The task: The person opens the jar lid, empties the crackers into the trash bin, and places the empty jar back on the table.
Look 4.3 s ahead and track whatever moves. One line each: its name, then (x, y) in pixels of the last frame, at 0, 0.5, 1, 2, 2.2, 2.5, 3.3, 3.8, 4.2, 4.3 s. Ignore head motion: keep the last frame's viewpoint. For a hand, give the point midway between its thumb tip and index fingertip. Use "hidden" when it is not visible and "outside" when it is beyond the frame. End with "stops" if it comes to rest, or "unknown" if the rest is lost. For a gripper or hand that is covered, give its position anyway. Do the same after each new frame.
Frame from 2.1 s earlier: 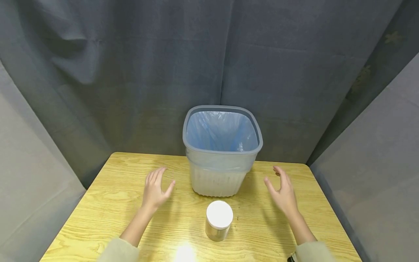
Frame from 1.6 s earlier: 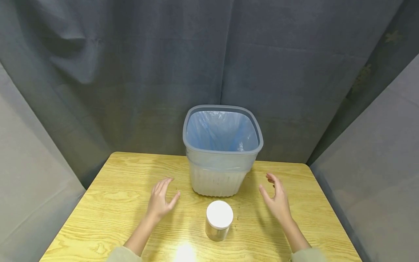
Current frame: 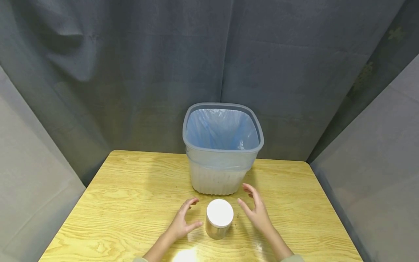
left hand: (207, 208) (213, 210) (218, 213) stops
right hand: (246, 190) (242, 192) (237, 198) (228, 210) stops

